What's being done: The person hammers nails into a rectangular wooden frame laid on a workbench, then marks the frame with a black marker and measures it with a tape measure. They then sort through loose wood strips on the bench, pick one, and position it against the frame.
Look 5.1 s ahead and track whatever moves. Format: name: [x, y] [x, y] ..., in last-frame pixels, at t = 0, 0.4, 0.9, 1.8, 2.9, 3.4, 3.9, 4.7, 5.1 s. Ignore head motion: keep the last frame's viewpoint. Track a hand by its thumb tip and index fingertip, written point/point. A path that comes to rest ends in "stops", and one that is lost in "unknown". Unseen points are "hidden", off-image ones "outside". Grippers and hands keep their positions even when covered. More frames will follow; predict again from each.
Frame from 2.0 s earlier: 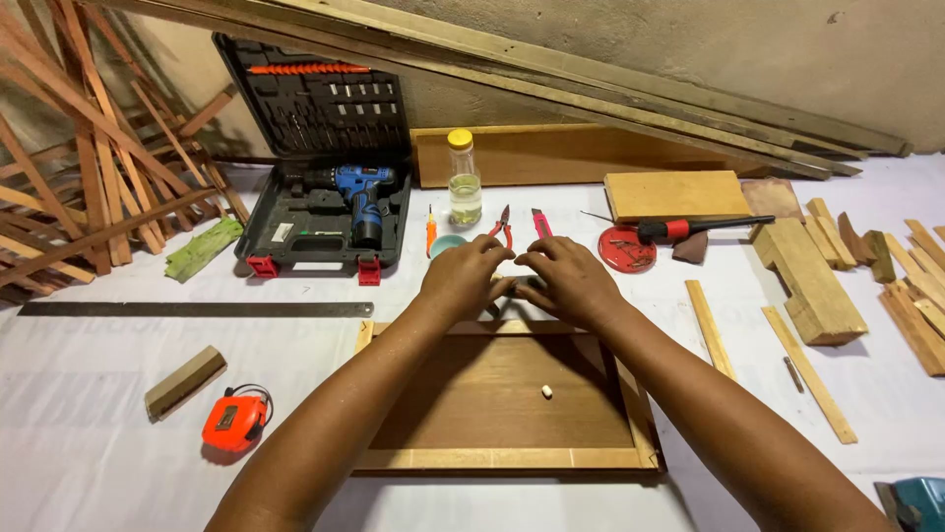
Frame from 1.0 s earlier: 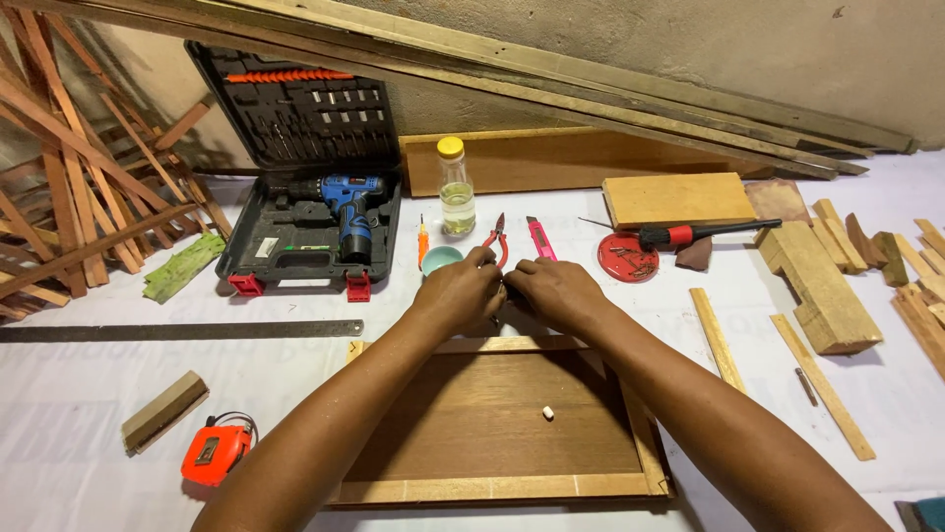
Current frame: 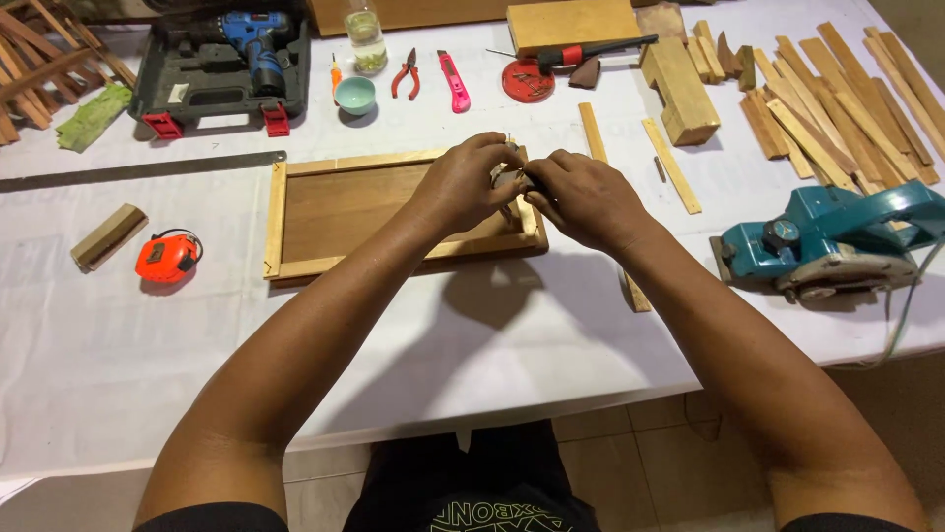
claw hammer with dark handle: [521, 179] [559, 192] [570, 193] [573, 188] [562, 213] [570, 191] [562, 195] [560, 209] [560, 213]
left hand: [521, 185]/[515, 165] [532, 239]/[521, 171] [530, 245]/[518, 224] [530, 251]/[519, 225] [539, 252]/[525, 233] [535, 255]/[522, 226] [537, 255]/[522, 223] [536, 255]/[528, 229] [538, 250]/[525, 232]
right hand: [531, 198]/[531, 172] [565, 199]/[566, 193] [572, 216]/[572, 206] [578, 206]/[578, 197] [568, 229]/[570, 219] [574, 213]/[579, 195] [568, 214]/[571, 198] [564, 226]/[571, 215] [566, 230]/[570, 219]

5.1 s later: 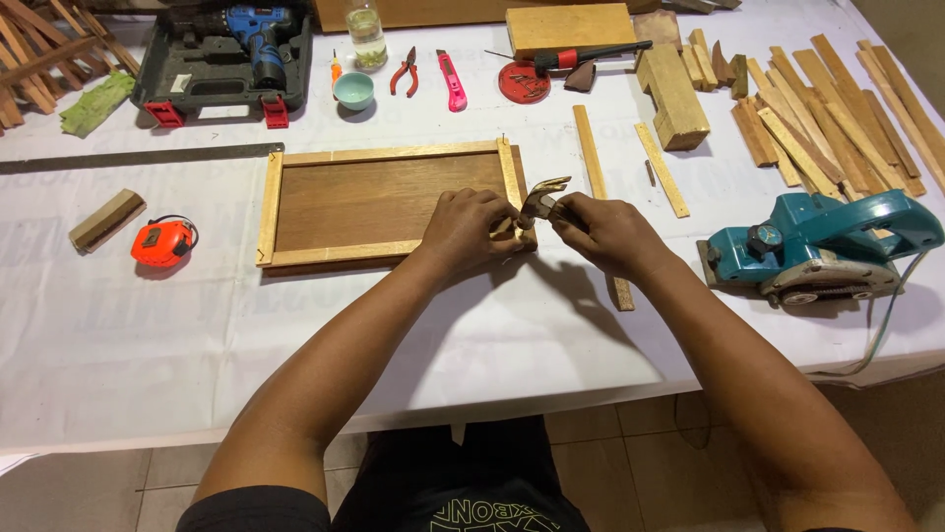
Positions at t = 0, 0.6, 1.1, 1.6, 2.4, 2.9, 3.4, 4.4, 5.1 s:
claw hammer with dark handle: [551, 208] [569, 176] [554, 200] [548, 209] [523, 173] [536, 187] [561, 178] [455, 141] [411, 114]
left hand: [529, 245]/[517, 228] [527, 249]/[514, 223] [530, 245]/[520, 221] [530, 247]/[518, 229] [467, 226]/[464, 189] [515, 240]/[506, 208] [518, 246]/[508, 217] [435, 145]/[433, 126] [399, 121]/[392, 110]
right hand: [556, 225]/[562, 215] [570, 196]/[573, 177] [558, 219]/[565, 208] [554, 226]/[560, 214] [530, 187]/[529, 170] [541, 201]/[545, 191] [563, 193]/[565, 179] [469, 161]/[466, 137] [424, 123]/[417, 109]

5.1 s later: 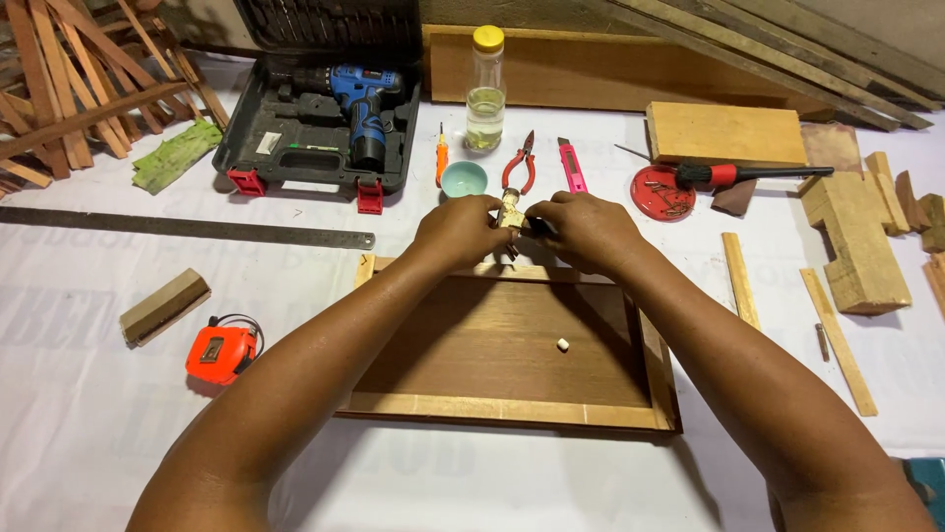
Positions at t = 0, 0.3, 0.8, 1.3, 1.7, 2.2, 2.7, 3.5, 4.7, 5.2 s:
claw hammer with dark handle: [523, 222] [518, 226] [516, 246] [537, 232] stops
black brush with red collar: [746, 174] [746, 174] [746, 174] [746, 174] [746, 174] [746, 174] [746, 174] [746, 174] [747, 174] [736, 192]
left hand: [514, 237]/[502, 216] [509, 242]/[498, 223] [506, 268]/[493, 235] [515, 404]/[509, 362] [495, 426]/[489, 413] [495, 424]/[499, 406] [548, 432]/[544, 388] [681, 254]/[683, 216] [737, 182]/[735, 160] [703, 194]/[711, 179]
right hand: [541, 239]/[532, 217] [533, 238]/[526, 223] [534, 268]/[526, 240] [527, 388]/[525, 366] [523, 427]/[531, 413] [527, 425]/[526, 403] [558, 430]/[560, 390] [692, 250]/[703, 219] [766, 177]/[766, 148] [762, 196]/[752, 177]

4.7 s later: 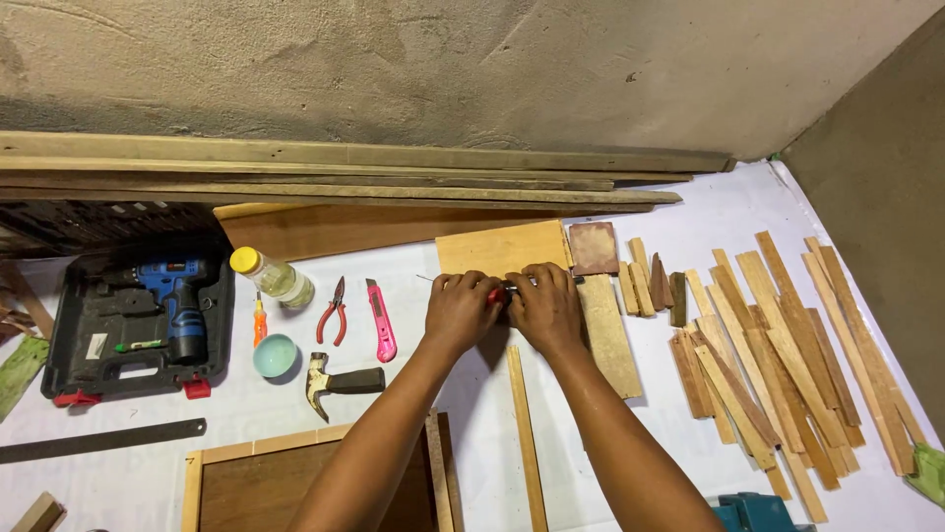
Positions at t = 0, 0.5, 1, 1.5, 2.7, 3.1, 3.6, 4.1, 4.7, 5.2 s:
black brush with red collar: [506, 293] [513, 297] [510, 308] [445, 356] [358, 450] [298, 500] [293, 519] [262, 509] [289, 516] [373, 509]
left hand: [497, 303]/[495, 283] [485, 305]/[492, 290] [477, 323]/[475, 301] [408, 377]/[403, 356] [291, 503]/[298, 474] outside/[242, 521] outside outside outside outside
right hand: [516, 298]/[511, 275] [528, 304]/[518, 288] [522, 318]/[512, 301] [461, 364]/[449, 350] [323, 460]/[322, 443] outside/[254, 517] outside outside outside outside

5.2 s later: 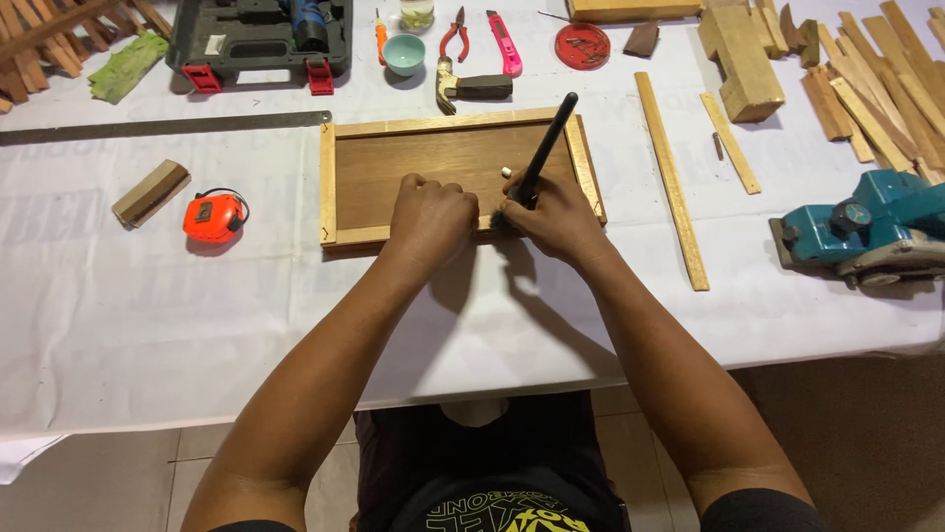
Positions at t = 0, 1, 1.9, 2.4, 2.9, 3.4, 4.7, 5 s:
black brush with red collar: [537, 160] [554, 160] [556, 129] [448, 163] [541, 144] [418, 167] [599, 127] [644, 127]
left hand: [466, 218]/[461, 220] [467, 216]/[465, 203] [480, 220]/[468, 173] [381, 234]/[379, 212] [359, 214]/[359, 223] [387, 219]/[386, 225] [574, 134]/[617, 100] [646, 106]/[662, 88]
right hand: [502, 205]/[510, 197] [552, 189]/[554, 175] [497, 164]/[507, 143] [402, 204]/[409, 186] [525, 192]/[534, 175] [414, 212]/[420, 194] [624, 162]/[627, 140] [662, 133]/[664, 120]

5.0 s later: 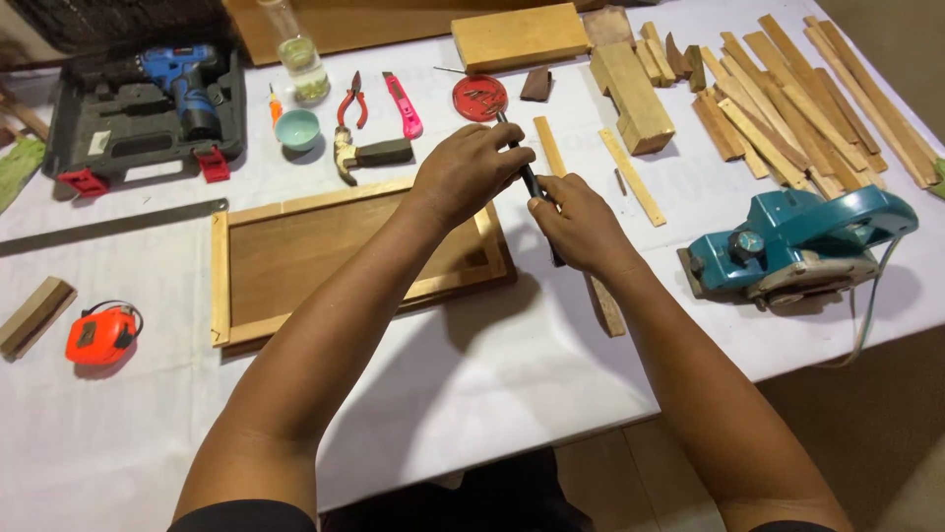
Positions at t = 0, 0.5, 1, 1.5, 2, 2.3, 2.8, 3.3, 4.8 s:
black brush with red collar: [532, 185] [527, 175] [522, 183] [521, 177] [528, 165] stops
short brown pencil: [620, 180] [620, 180] [620, 180] [620, 180] [620, 180] [620, 180] [620, 180] hidden [466, 168]
left hand: [515, 176]/[525, 158] [515, 157]/[525, 148] [511, 165]/[515, 163] [513, 168]/[523, 157] [487, 256]/[490, 236] [511, 295]/[508, 274] [592, 264]/[596, 243] [614, 167]/[622, 164] [446, 170]/[451, 152]
right hand: [533, 202]/[538, 185] [524, 187]/[534, 162] [519, 196]/[532, 179] [523, 193]/[530, 179] [493, 269]/[495, 243] [518, 306]/[522, 283] [602, 263]/[607, 246] [632, 190]/[638, 184] [490, 175]/[484, 168]

